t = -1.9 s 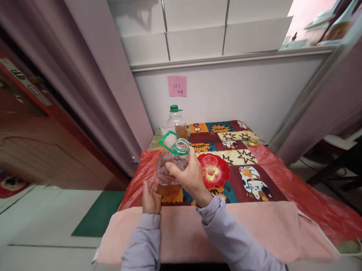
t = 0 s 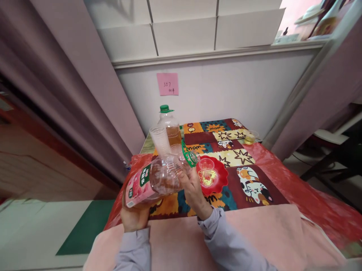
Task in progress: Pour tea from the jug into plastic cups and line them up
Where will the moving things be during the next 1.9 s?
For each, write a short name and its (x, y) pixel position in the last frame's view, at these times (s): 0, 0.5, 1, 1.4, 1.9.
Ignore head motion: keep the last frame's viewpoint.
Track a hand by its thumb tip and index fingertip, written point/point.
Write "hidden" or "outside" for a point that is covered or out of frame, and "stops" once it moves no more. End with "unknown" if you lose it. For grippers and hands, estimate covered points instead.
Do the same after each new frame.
right hand: (179, 169)/(178, 153) (190, 165)/(185, 158) stops

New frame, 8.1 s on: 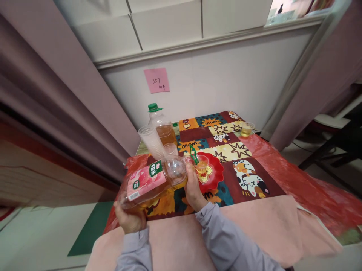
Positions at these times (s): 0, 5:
right hand: (188, 163)/(181, 158) (172, 156)/(172, 156)

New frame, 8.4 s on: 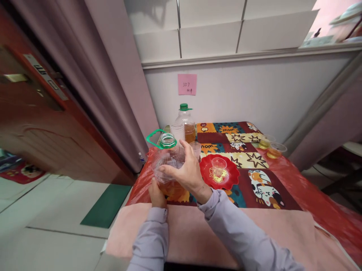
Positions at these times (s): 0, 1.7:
open tea jug with pink label and green handle: (169, 168) (180, 164)
right hand: (159, 166)/(177, 140) (196, 162)/(191, 151)

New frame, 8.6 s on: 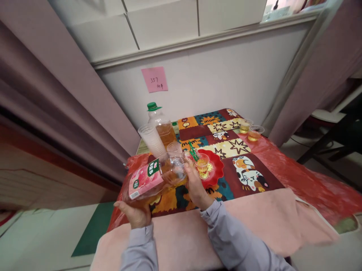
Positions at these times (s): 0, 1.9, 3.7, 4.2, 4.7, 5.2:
open tea jug with pink label and green handle: (157, 178) (144, 176) hidden (143, 178) stops
clear plastic cup: (203, 164) (200, 168) (265, 141) (264, 146) stops
clear plastic cup: (175, 150) (175, 150) (175, 150) (175, 150) (175, 153) (178, 138)
left hand: (112, 204)/(133, 177) (124, 198)/(139, 188) unknown
right hand: (186, 163)/(181, 155) (194, 165)/(198, 149) (257, 142)/(277, 129) (189, 149)/(188, 149) (177, 154)/(177, 156) (180, 142)/(181, 145)

